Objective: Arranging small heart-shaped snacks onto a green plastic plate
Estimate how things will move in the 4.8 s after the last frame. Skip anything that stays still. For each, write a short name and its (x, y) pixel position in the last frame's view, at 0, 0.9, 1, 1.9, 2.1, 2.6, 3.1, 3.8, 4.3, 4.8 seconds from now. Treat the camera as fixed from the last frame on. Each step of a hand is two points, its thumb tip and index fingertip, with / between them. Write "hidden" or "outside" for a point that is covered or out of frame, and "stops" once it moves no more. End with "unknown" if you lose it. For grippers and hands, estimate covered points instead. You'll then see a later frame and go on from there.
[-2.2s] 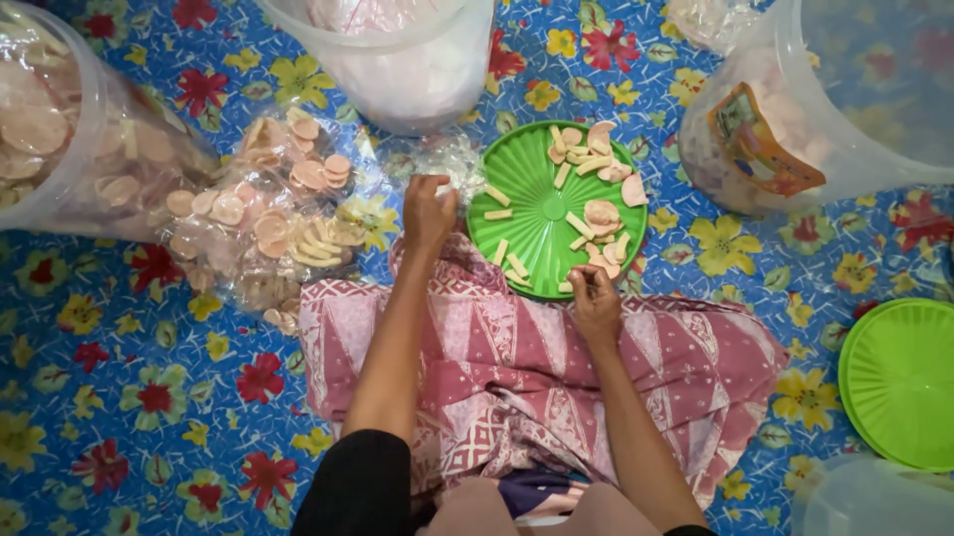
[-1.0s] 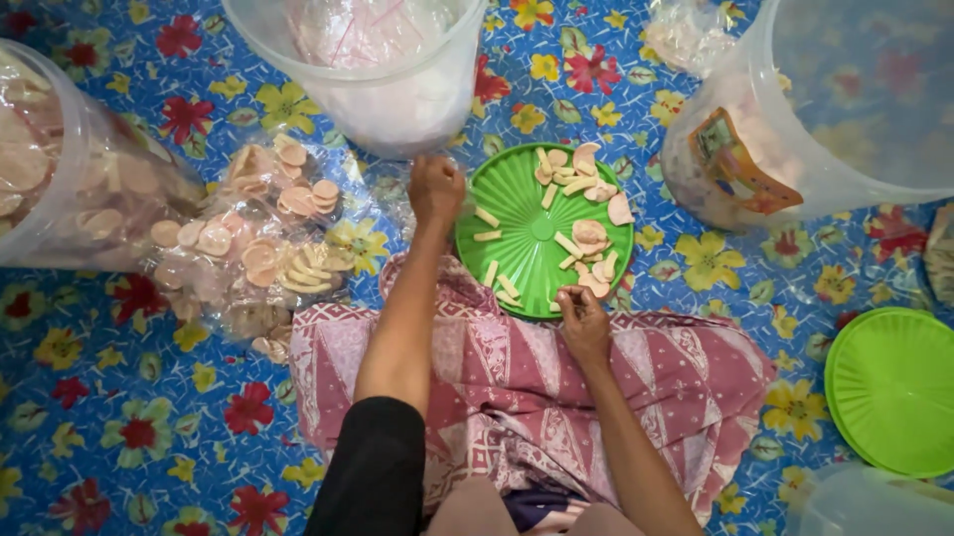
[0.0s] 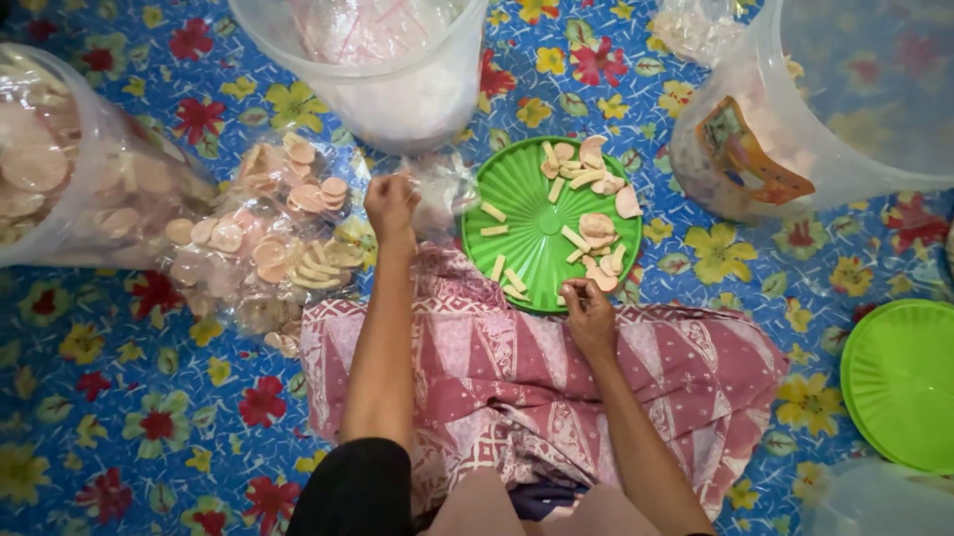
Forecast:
small clear plastic bag: (435, 191) (536, 299) (529, 294) (551, 291) (544, 301) (522, 284) (529, 279) (540, 283) (541, 278) (547, 286)
left hand: (402, 179)/(399, 181) (557, 317)/(543, 291) (544, 309)/(538, 283) (485, 246)/(470, 224) (540, 290)/(531, 259) (508, 279)/(498, 279) (524, 291)/(512, 288) (547, 303)/(544, 291) (537, 287)/(535, 286) (546, 296)/(538, 295)
right hand: (567, 286)/(567, 283) (565, 294)/(555, 280) (566, 297)/(552, 282) (601, 279)/(585, 282) (582, 286)/(568, 288) (554, 305)/(557, 283) (548, 309)/(555, 288) (561, 290)/(562, 293) (563, 288)/(564, 289) (555, 297)/(549, 288)

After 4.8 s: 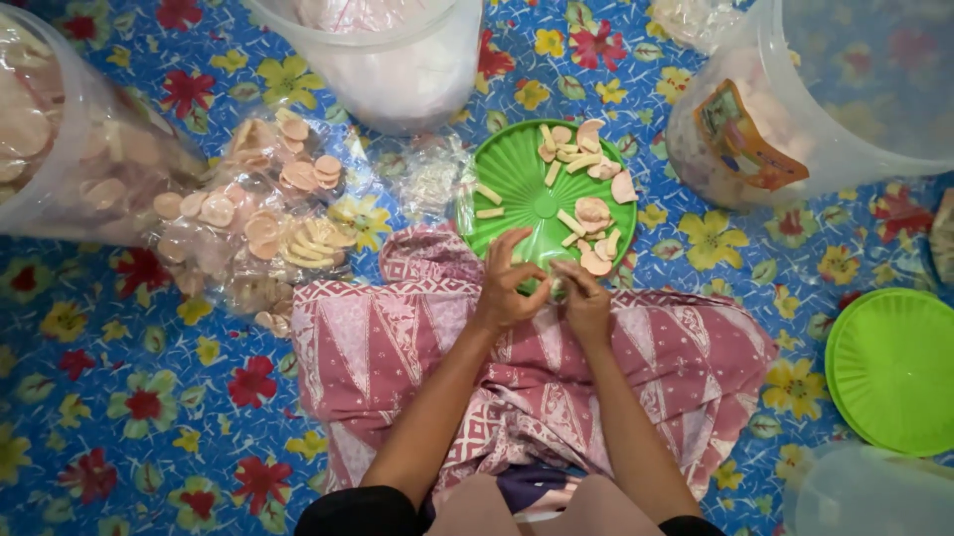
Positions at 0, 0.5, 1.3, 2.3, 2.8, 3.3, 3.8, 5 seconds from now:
small clear plastic bag: (549, 268) (540, 285) (542, 282) (527, 253) (524, 261) (532, 278) (540, 285) (548, 274)
round pink cracker: (592, 211) (592, 211) (592, 211) (574, 232) (585, 239) (565, 279) (553, 281) (553, 274)
left hand: (548, 277)/(540, 276) (522, 279)/(518, 255) (537, 291)/(534, 273) (523, 254)/(516, 242) (515, 260)/(511, 248) (524, 278)/(524, 268) (536, 288)/(538, 271) (544, 278)/(544, 262)
right hand: (557, 279)/(551, 270) (556, 287)/(562, 271) (550, 291)/(550, 279) (581, 242)/(582, 223) (588, 237)/(595, 228) (578, 275)/(585, 265) (569, 275)/(579, 264) (580, 263)/(583, 261)

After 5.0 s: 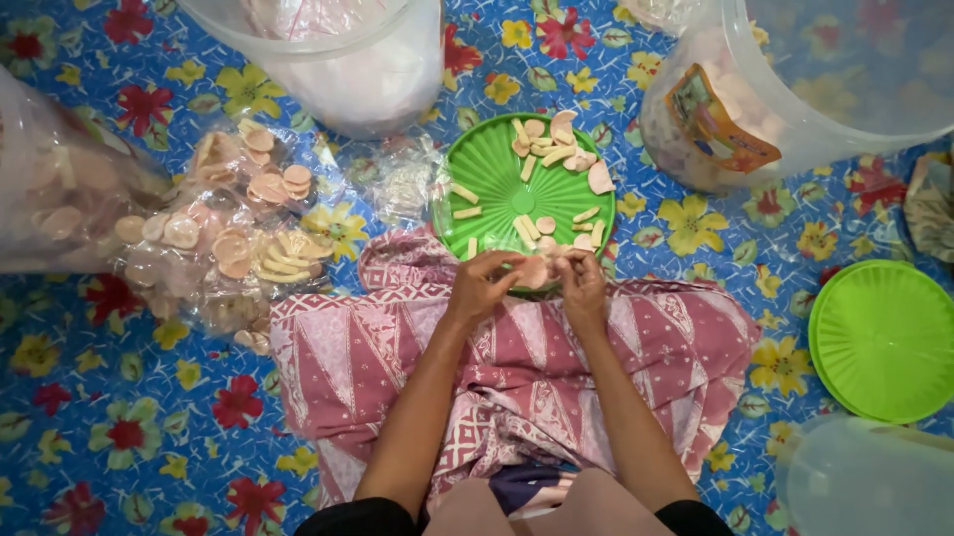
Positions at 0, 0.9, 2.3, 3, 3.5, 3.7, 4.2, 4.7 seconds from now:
small clear plastic bag: (528, 272) (483, 250) (515, 255) (520, 272) (524, 276) (528, 274) (533, 270) (534, 268)
round pink cracker: (532, 272) (475, 259) (508, 258) (512, 276) (509, 279) (512, 278) (526, 272) (522, 268)
round pink cracker: (574, 260) (574, 260) (568, 247) (560, 267) (548, 268) (542, 269) stops
left hand: (523, 277)/(522, 261) (471, 262)/(464, 243) (503, 256)/(504, 237) (511, 274)/(511, 256) (511, 283)/(512, 258) (517, 282)/(516, 260) (524, 273)/(516, 238) (524, 273)/(505, 232)
right hand: (559, 259)/(562, 256) (604, 255)/(609, 243) (572, 255)/(582, 245) (563, 273)/(580, 259) (561, 277)/(571, 267) (556, 273)/(564, 264) (550, 266)/(558, 258) (565, 261)/(570, 258)

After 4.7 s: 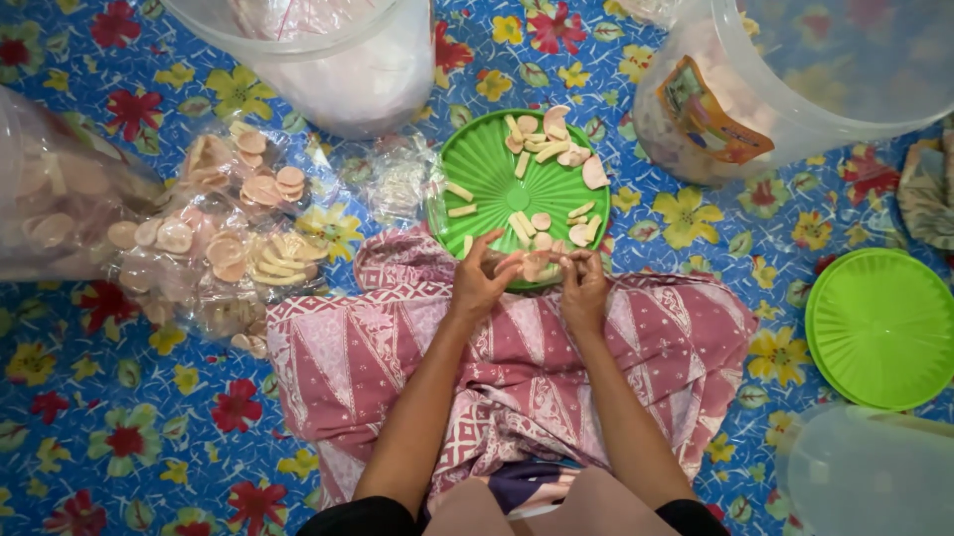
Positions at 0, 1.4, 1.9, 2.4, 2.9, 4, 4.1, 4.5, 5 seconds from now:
small clear plastic bag: (532, 266) (529, 296) (525, 300) (528, 298) (500, 252) (236, 156) stops
round pink cracker: (520, 266) (530, 315) (528, 318) (532, 319) (509, 265) (233, 161) stops
round pink cracker: (537, 265) (527, 294) (521, 297) (527, 295) (496, 252) (242, 151) stops
left hand: (522, 271)/(502, 231) (513, 279)/(500, 262) (516, 281)/(513, 273) (516, 276)/(508, 270) (475, 252)/(471, 245) (398, 220)/(394, 209) (407, 218)/(396, 205) (416, 214)/(393, 184) (419, 206)/(423, 184)
right hand: (563, 259)/(568, 255) (538, 277)/(541, 280) (528, 278)/(529, 275) (538, 267)/(541, 273) (564, 252)/(555, 245) (546, 267)/(544, 258) stops

